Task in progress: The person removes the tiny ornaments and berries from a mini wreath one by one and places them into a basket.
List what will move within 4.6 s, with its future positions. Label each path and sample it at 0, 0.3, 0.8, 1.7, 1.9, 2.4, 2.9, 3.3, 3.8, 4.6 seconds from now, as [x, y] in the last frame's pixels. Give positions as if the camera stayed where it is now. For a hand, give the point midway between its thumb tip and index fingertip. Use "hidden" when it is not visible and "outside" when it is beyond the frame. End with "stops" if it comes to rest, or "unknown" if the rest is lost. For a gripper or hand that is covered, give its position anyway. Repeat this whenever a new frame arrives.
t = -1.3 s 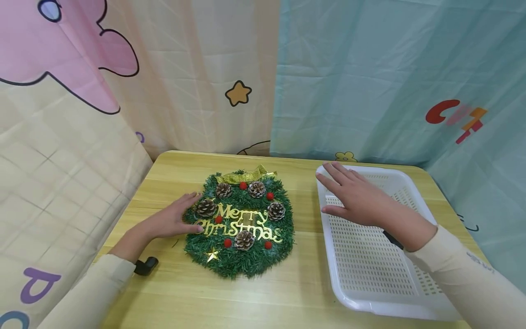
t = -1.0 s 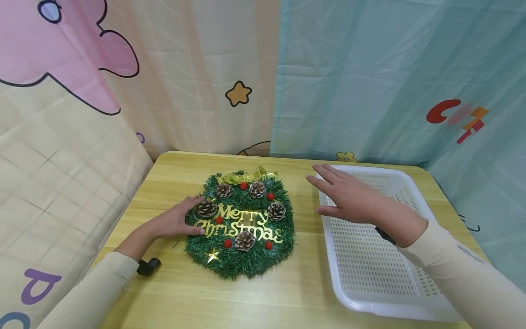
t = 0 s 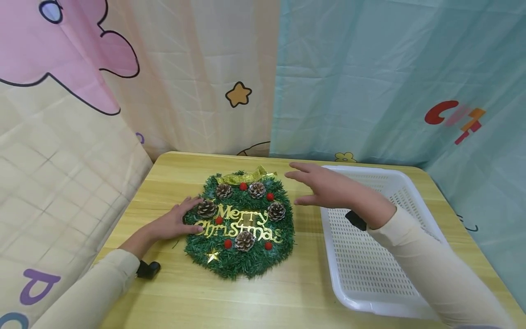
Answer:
white-tipped pine cone: [276, 212] [276, 212] [276, 212] [276, 212] [276, 212] [276, 211] [275, 210] [274, 208] [276, 203] [301, 194]
right hand: [288, 190] [283, 191] [277, 189] [266, 197] [267, 202] [270, 209] [271, 211] [270, 209] [271, 204] [299, 194]

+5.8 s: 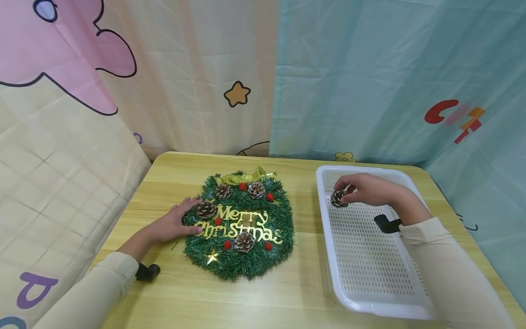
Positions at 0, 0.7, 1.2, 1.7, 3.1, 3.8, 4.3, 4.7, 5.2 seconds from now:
right hand: [337, 198] [336, 197] [334, 197] [335, 198] [336, 187] [321, 188] [303, 198] [292, 197] [272, 194]

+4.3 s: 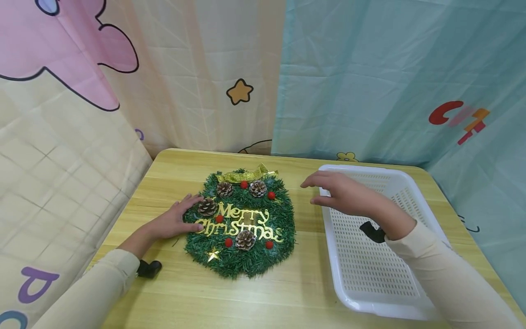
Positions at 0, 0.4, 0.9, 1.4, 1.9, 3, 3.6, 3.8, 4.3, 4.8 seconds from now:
right hand: [305, 197] [294, 196] [273, 193] [259, 191] [254, 183] stops

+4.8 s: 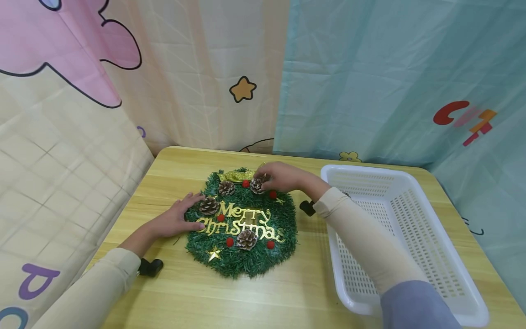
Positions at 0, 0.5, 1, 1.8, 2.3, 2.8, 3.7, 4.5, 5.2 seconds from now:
white-tipped pine cone: [259, 185] [262, 183] [269, 182] [293, 176] [315, 173] [335, 180] [360, 194] stops
right hand: [254, 184] [258, 181] [266, 180] [290, 174] [313, 172] [335, 178] [358, 193] [363, 194] [363, 191]

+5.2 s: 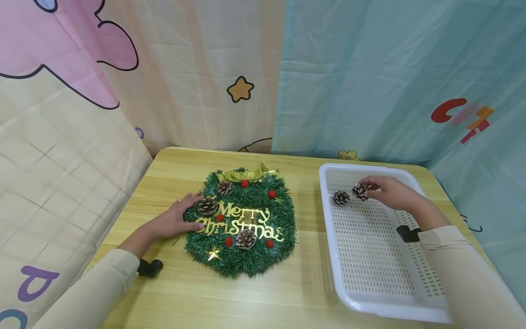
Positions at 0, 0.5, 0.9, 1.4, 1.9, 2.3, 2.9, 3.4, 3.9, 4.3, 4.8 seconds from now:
right hand: [361, 189] [361, 190] [359, 194] [357, 196] [359, 194] [354, 189] [331, 191] [303, 202] [275, 212] [257, 218] [243, 227]

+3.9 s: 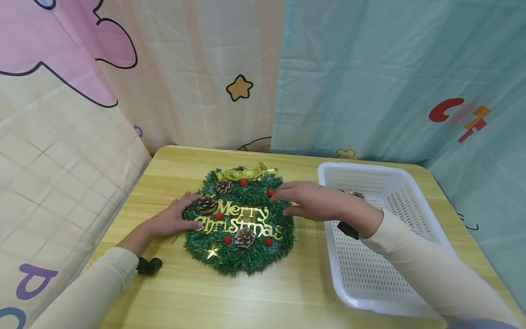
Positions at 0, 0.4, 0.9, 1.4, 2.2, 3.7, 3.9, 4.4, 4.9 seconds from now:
white-tipped pine cone: [244, 237] [244, 237] [244, 237] [244, 236] [245, 236] [271, 209] [282, 205] [306, 200] [331, 199]
right hand: [274, 210] [256, 216] [242, 225] [237, 236] [239, 242] [267, 213] [279, 211] [303, 206] [328, 206]

